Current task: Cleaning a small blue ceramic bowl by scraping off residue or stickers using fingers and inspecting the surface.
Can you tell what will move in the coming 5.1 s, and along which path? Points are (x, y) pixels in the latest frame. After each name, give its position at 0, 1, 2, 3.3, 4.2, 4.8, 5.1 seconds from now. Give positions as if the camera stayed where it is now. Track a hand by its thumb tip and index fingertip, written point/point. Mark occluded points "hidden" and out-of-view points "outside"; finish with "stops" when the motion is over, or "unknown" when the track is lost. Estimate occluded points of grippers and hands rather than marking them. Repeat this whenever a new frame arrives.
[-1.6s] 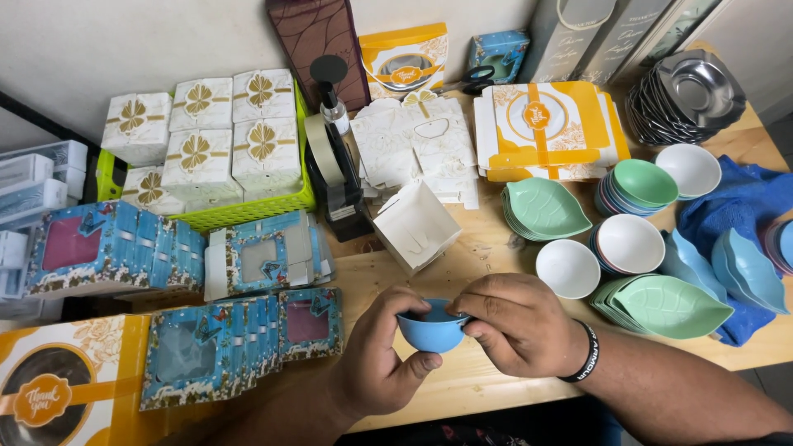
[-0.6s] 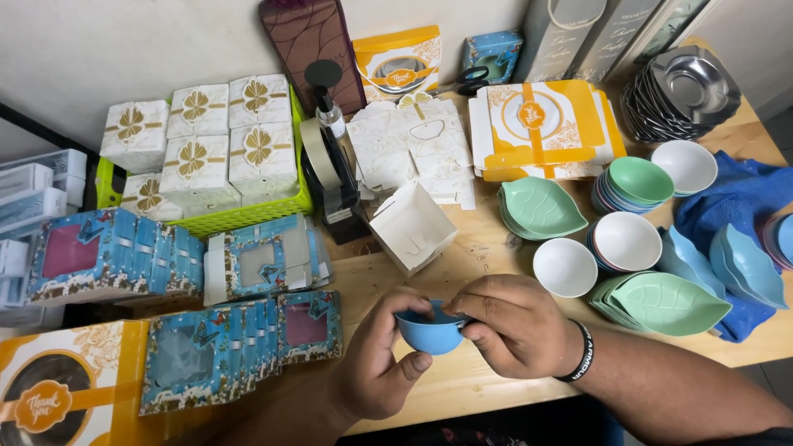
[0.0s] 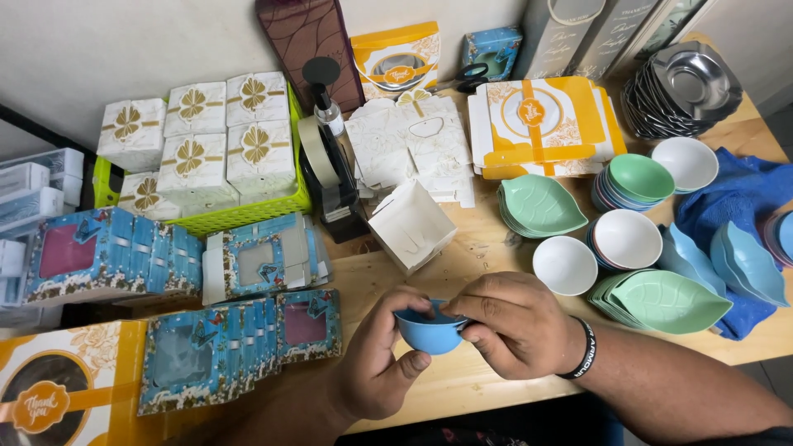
small dark metal scraping tool: (465, 323) (468, 322) (471, 318) (486, 307) (476, 297) (462, 323) (502, 292)
left hand: (425, 353)/(429, 309) (422, 354)/(428, 311) (422, 352)/(428, 304) (425, 353)/(426, 297) (429, 352)/(421, 283) (434, 354)/(424, 288) (416, 343)/(420, 295)
right hand: (470, 335)/(448, 308) (473, 333)/(450, 307) (482, 330)/(455, 304) (487, 321)/(462, 292) (484, 305)/(461, 290) (470, 329)/(453, 313) (503, 305)/(474, 277)

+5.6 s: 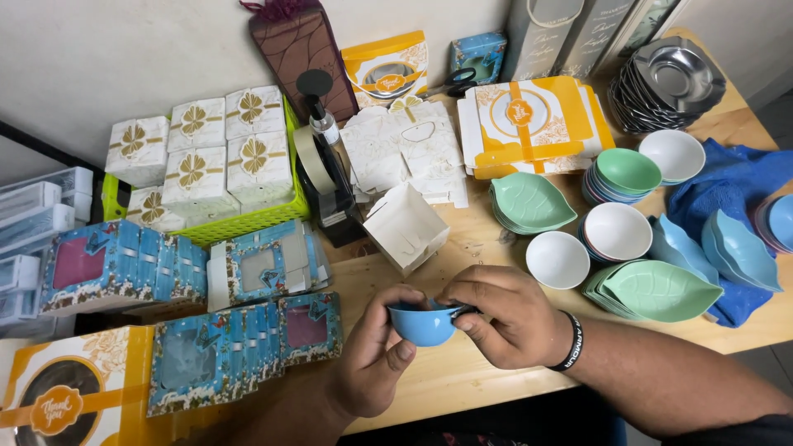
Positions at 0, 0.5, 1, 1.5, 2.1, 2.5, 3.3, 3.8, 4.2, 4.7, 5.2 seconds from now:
small blue bowl: (424, 323) (418, 316) (426, 344) (419, 347) (420, 352) (421, 352) (425, 356) (424, 355) (426, 351) (424, 354) (419, 349)
small dark metal scraping tool: (461, 312) (473, 312) (472, 392) (472, 386) (454, 385) hidden hidden hidden (468, 375) (483, 347) (497, 321)
left hand: (409, 346)/(420, 299) (423, 341)/(415, 292) (442, 375)/(402, 313) (443, 378)/(405, 318) (450, 384)/(407, 329) (448, 380)/(404, 330) (453, 385)/(408, 329) (453, 380)/(409, 329) (449, 377)/(404, 329) (453, 381)/(405, 327) (445, 373)/(405, 323)
right hand: (463, 323)/(443, 300) (467, 331)/(446, 293) (448, 382)/(444, 379) (460, 396)/(439, 358) (451, 389)/(436, 368) (452, 382)/(433, 360) (456, 388)/(443, 365) (459, 374)/(439, 361) (465, 376)/(451, 356) (459, 377)/(441, 366) (493, 322)/(475, 306)

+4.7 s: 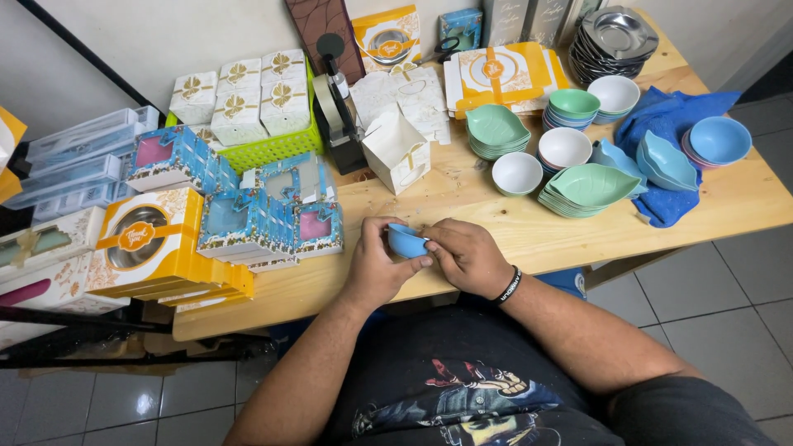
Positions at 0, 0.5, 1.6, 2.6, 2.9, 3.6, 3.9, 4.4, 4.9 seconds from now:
small blue bowl: (406, 242) (402, 237) (399, 188) (400, 194) (400, 195) (400, 197) (400, 196) (401, 196) (402, 182)
small dark metal scraping tool: (449, 222) (462, 208) (436, 155) (416, 164) (416, 164) (414, 165) (415, 166) (416, 170) (410, 180)
left hand: (429, 259)/(393, 223) (422, 254)/(393, 219) (411, 203)/(386, 177) (420, 213)/(389, 188) (421, 214)/(388, 188) (421, 216)/(387, 190) (421, 216)/(388, 190) (422, 216)/(389, 189) (410, 193)/(399, 196)
right hand: (428, 239)/(416, 234) (459, 208)/(446, 196) (432, 160)/(416, 156) (419, 163)/(406, 163) (418, 162)/(406, 166) (420, 161)/(407, 167) (421, 165)/(408, 167) (423, 167)/(410, 169) (416, 178)/(404, 182)

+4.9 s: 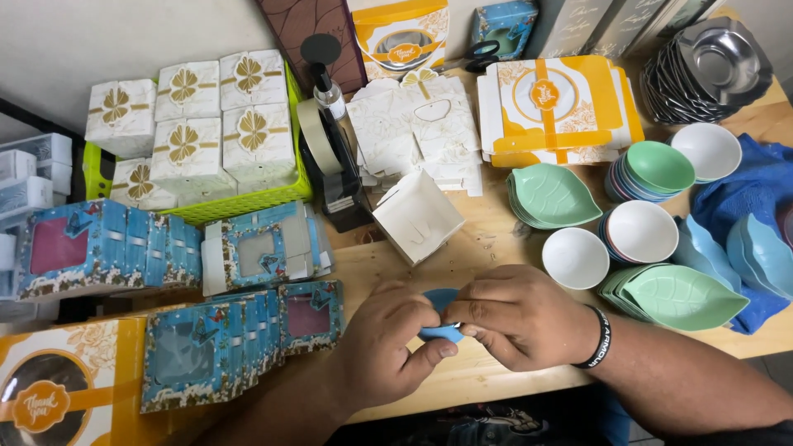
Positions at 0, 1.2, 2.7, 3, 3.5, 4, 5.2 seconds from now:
small blue bowl: (440, 316) (432, 310) (443, 330) (439, 316) (431, 324) (420, 325) (436, 327)
small dark metal scraping tool: (456, 326) (451, 314) (493, 332) (500, 318) (511, 294) (475, 303) (488, 322)
left hand: (456, 347)/(435, 331) (451, 338)/(443, 323) (423, 329)/(425, 341) (392, 331)/(400, 275) (462, 367)/(430, 284) (455, 358)/(425, 286) (461, 367)/(443, 284)
right hand: (468, 334)/(444, 319) (460, 328)/(437, 296) (457, 354)/(459, 329) (460, 363)/(458, 346) (492, 315)/(478, 278) (475, 325)/(445, 273) (475, 341)/(474, 318)

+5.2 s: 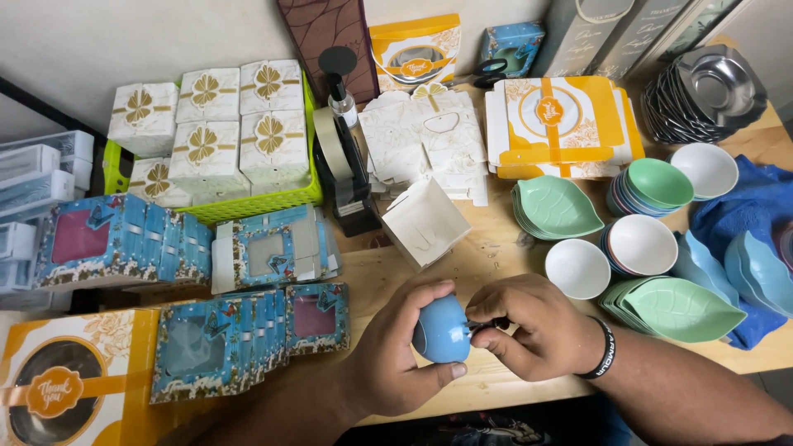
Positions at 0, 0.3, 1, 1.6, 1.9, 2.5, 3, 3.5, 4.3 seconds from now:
small dark metal scraping tool: (492, 323) (489, 328) (493, 316) (490, 328) (499, 311) (492, 322) (497, 318) (498, 316) (510, 302)
right hand: (479, 341)/(478, 320) (477, 350)/(478, 325) (482, 336)/(483, 309) (478, 346)/(483, 324) (488, 332)/(484, 306) (483, 335)/(487, 323) (478, 345)/(479, 312) (480, 341)/(483, 309) (497, 321)/(495, 295)

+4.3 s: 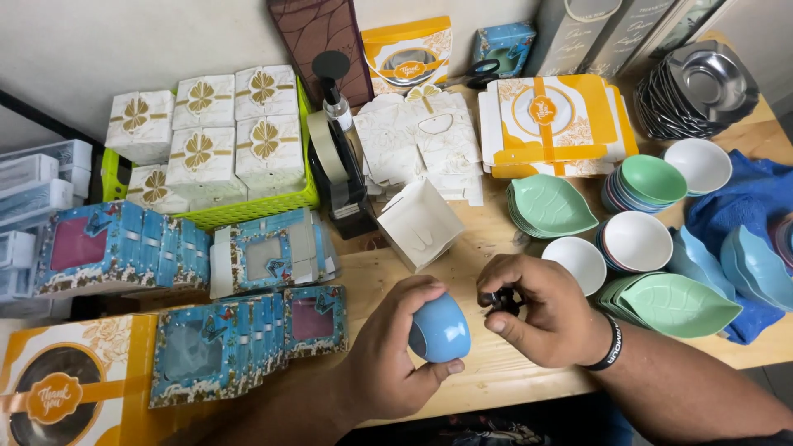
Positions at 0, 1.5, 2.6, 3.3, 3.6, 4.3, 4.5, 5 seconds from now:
small blue bowl: (440, 328) (439, 304) (444, 309) (446, 311) (450, 313) (447, 313) (448, 311) (456, 318)
small dark metal scraping tool: (503, 301) (475, 324) (475, 300) (470, 309) (492, 293) (471, 316) (473, 312) (475, 308)
left hand: (462, 362)/(441, 291) (455, 341)/(445, 346) (457, 344)/(451, 346) (459, 346)/(447, 350) (459, 349)/(446, 352) (456, 344)/(451, 345) (456, 341)/(450, 343) (461, 351)/(456, 350)
right hand: (490, 320)/(488, 294) (463, 328)/(438, 299) (473, 303)/(449, 270) (472, 309)/(446, 282) (485, 295)/(460, 260) (468, 320)/(443, 292) (467, 317)/(442, 289) (480, 315)/(448, 289)

